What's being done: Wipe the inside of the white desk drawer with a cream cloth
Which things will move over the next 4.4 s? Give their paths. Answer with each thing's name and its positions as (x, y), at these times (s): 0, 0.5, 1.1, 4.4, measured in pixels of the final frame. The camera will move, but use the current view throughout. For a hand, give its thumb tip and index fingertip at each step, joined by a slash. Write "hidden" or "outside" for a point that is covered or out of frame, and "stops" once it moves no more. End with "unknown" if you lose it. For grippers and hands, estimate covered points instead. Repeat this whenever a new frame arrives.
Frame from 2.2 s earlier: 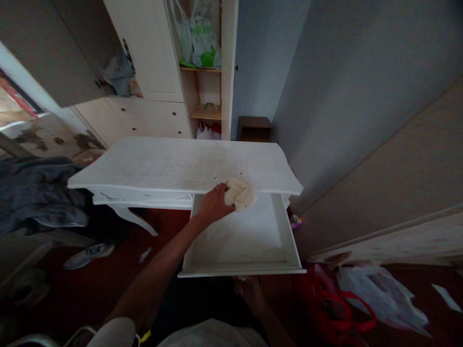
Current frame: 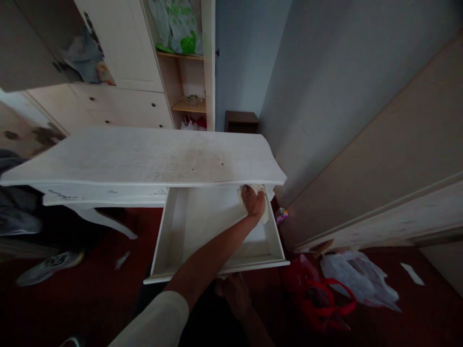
cream cloth: (256, 202) (256, 198) (258, 246) (179, 227)
left hand: (256, 191)/(246, 184) (257, 200)/(260, 192) (265, 254)/(269, 250) (151, 234)/(168, 213)

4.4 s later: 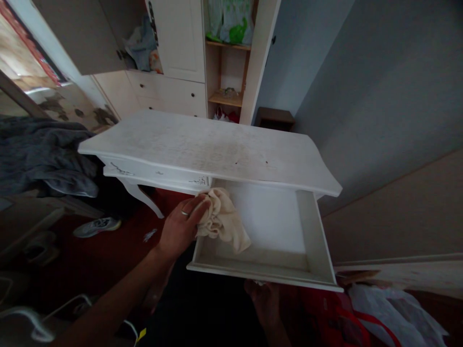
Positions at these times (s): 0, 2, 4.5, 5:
cream cloth: (221, 218) (289, 237) (237, 224) (231, 227)
left hand: (194, 219)/(211, 202) (313, 215)/(307, 211) (243, 193)/(248, 186) (239, 201)/(229, 189)
right hand: (263, 276)/(257, 282) (267, 274)/(254, 272) (263, 274)/(254, 281) unknown

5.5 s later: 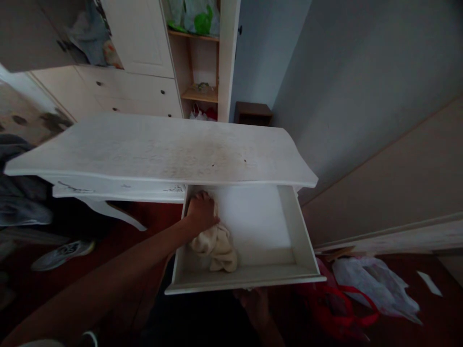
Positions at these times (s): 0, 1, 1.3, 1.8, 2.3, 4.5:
cream cloth: (214, 241) (241, 236) (250, 234) (252, 235) (251, 230) (252, 230)

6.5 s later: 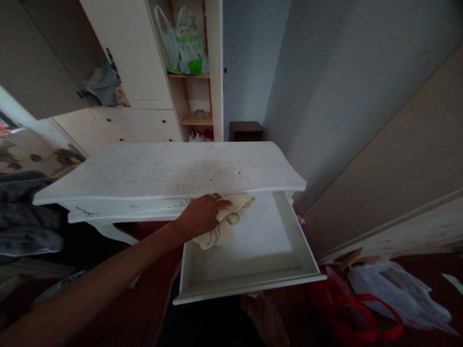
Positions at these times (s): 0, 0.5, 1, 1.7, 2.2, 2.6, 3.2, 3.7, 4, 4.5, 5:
cream cloth: (224, 220) (226, 162) (216, 161) (216, 161) (216, 161) (216, 161) (216, 161) (216, 161) (216, 161) (216, 161) (207, 163)
white desk drawer: (246, 246) (246, 246) (247, 240) (242, 239) (239, 225) (238, 213) (236, 201) stops
left hand: (213, 214)/(229, 205) (213, 164)/(219, 150) (193, 164)/(188, 166) (190, 174)/(189, 170) (189, 175)/(190, 172) stops

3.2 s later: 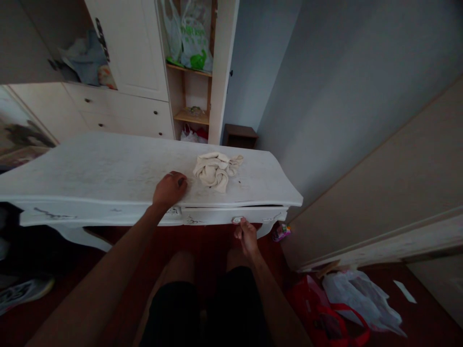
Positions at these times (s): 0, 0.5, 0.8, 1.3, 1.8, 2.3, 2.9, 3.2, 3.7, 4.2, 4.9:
cream cloth: (216, 171) (216, 171) (216, 171) (216, 171) (206, 171) (187, 237) (193, 220) (211, 222) (226, 229) (263, 217) (231, 219)
right hand: (243, 217)/(238, 230) (240, 209)/(233, 215) (235, 213)/(236, 222) (213, 170)/(225, 150) (203, 179)/(208, 163) (192, 245)/(188, 228) (199, 229)/(195, 218) (217, 230)/(212, 221) (234, 238)/(226, 230) (269, 228)/(269, 214) (225, 226)/(227, 210)

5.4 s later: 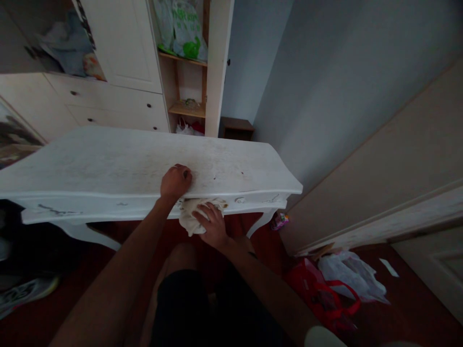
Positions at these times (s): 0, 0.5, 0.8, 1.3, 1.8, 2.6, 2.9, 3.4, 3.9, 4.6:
cream cloth: (197, 214) (242, 214) (272, 209) (271, 167) (237, 166) (245, 168) stops
white desk drawer: (237, 201) (237, 201) (237, 201) (237, 201) (237, 201) (237, 201) (237, 201) (238, 203) (240, 206) (244, 227)
left hand: (189, 173)/(191, 174) (189, 174)/(191, 174) (189, 174)/(191, 174) (189, 173)/(190, 174) (188, 174)/(190, 174) (201, 208)/(203, 208) (233, 208)/(239, 210) (239, 199)/(247, 202) (243, 206)/(250, 211) (250, 248)/(258, 261)
right hand: (199, 228)/(194, 213) (248, 226)/(244, 215) (278, 218)/(276, 205) (271, 177)/(281, 158) (244, 178)/(244, 158) (285, 161)/(281, 165) (283, 162)/(282, 169) (283, 164)/(283, 171) (283, 164)/(282, 170) (281, 163)/(280, 168)

